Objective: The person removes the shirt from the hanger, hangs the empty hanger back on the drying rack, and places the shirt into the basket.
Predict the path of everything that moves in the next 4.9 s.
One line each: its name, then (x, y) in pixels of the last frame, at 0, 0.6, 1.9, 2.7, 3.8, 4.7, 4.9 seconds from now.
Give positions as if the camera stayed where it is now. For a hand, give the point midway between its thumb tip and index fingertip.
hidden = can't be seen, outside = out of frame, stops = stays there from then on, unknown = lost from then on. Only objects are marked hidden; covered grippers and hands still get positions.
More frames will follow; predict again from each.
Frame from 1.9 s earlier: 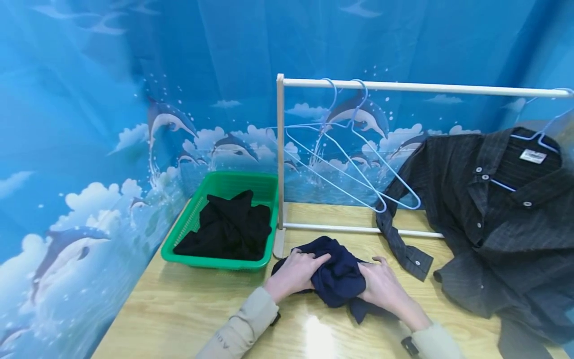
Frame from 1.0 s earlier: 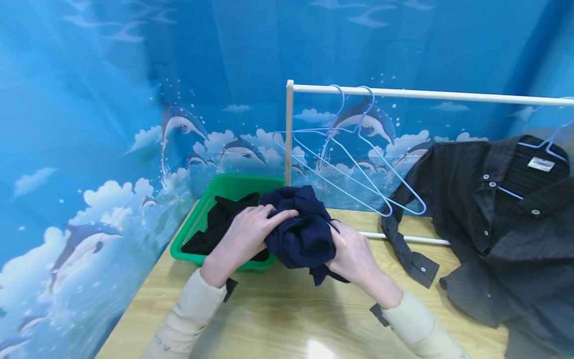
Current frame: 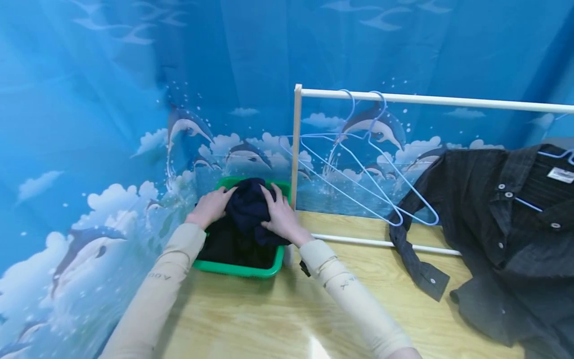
navy blue garment: (248, 207) (252, 203) (235, 205) stops
dark gray pinstriped shirt: (522, 246) (522, 246) (522, 246) (522, 246) (522, 246) (519, 233) (517, 232)
left hand: (234, 196) (249, 208) (267, 202) (289, 181) (294, 181) stops
right hand: (258, 202) (257, 231) (280, 242) (383, 227) outside outside outside

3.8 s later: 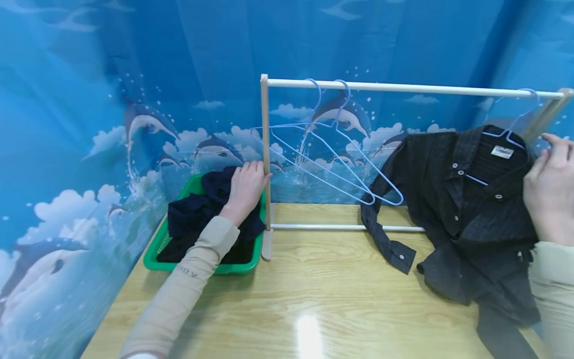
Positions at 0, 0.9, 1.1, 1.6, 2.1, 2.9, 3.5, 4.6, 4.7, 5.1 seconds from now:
dark gray pinstriped shirt: (475, 219) (470, 207) (469, 207) (447, 224) (433, 244) (424, 254) (416, 256) (374, 252) (368, 250) (341, 249)
light blue wire hanger: (499, 159) (500, 150) (501, 151) (464, 184) (441, 216) (424, 232) (398, 234) (365, 223) (361, 221) (336, 204)
left hand: (267, 174) (266, 174) (267, 174) (267, 174) (267, 174) (266, 174) (266, 175) (276, 211) (274, 208) (249, 197)
right hand: (550, 141) (541, 154) (543, 158) (501, 188) (475, 222) (460, 238) (432, 238) (397, 223) (394, 222) (395, 214)

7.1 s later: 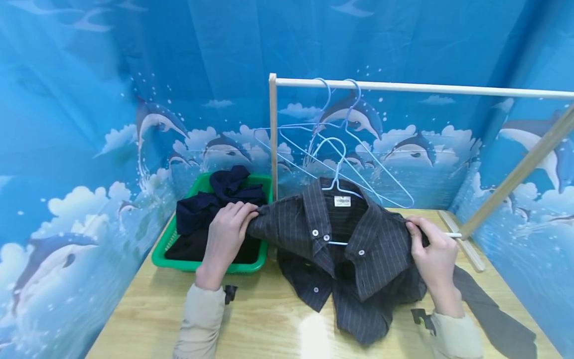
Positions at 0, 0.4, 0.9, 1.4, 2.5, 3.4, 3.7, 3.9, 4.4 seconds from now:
dark gray pinstriped shirt: (345, 259) (345, 262) (344, 262) (345, 263) (343, 264) (344, 265) (344, 267) (344, 268) (343, 272)
light blue wire hanger: (336, 211) (325, 217) (318, 220) (312, 219) (316, 216) (315, 220) (317, 223) (320, 226) (324, 234)
left hand: (257, 212) (271, 217) (278, 217) (271, 214) (276, 215) (273, 215) (275, 216) (277, 217) (283, 221)
right hand: (408, 220) (395, 227) (390, 227) (420, 218) (391, 225) (415, 217) (398, 223) (382, 231) (369, 239)

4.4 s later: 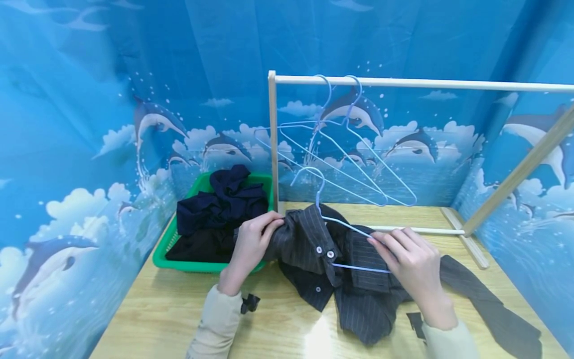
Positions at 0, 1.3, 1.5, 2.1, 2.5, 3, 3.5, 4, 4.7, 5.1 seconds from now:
light blue wire hanger: (326, 233) (347, 222) (354, 220) (375, 224) (391, 225) (405, 232) (425, 236) (434, 233) (434, 222) (434, 213)
left hand: (284, 220) (279, 218) (278, 218) (271, 215) (256, 210) (260, 211) stops
right hand: (372, 238) (405, 226) (413, 225) (442, 232) (459, 243) (473, 253) (495, 263) (505, 264) (502, 247) (502, 237)

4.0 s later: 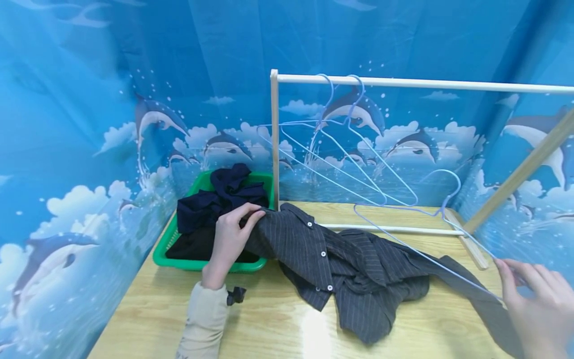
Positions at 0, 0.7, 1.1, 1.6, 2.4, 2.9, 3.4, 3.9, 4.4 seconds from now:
light blue wire hanger: (435, 233) (435, 222) (435, 213) (433, 206) (432, 194) (431, 189) (430, 182) (432, 176) (433, 170)
right hand: (505, 264) (502, 247) (502, 238) (499, 231) (497, 217) (495, 209) (495, 202) (499, 196) (498, 190)

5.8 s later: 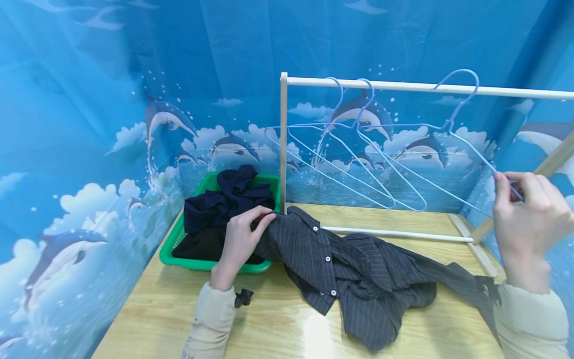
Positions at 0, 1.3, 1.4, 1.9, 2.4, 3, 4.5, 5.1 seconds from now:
light blue wire hanger: (444, 155) (429, 154) (428, 155) (424, 160) stops
right hand: (509, 176) (491, 166) (489, 167) (486, 170) (488, 173) (491, 186) (447, 239) (454, 274)

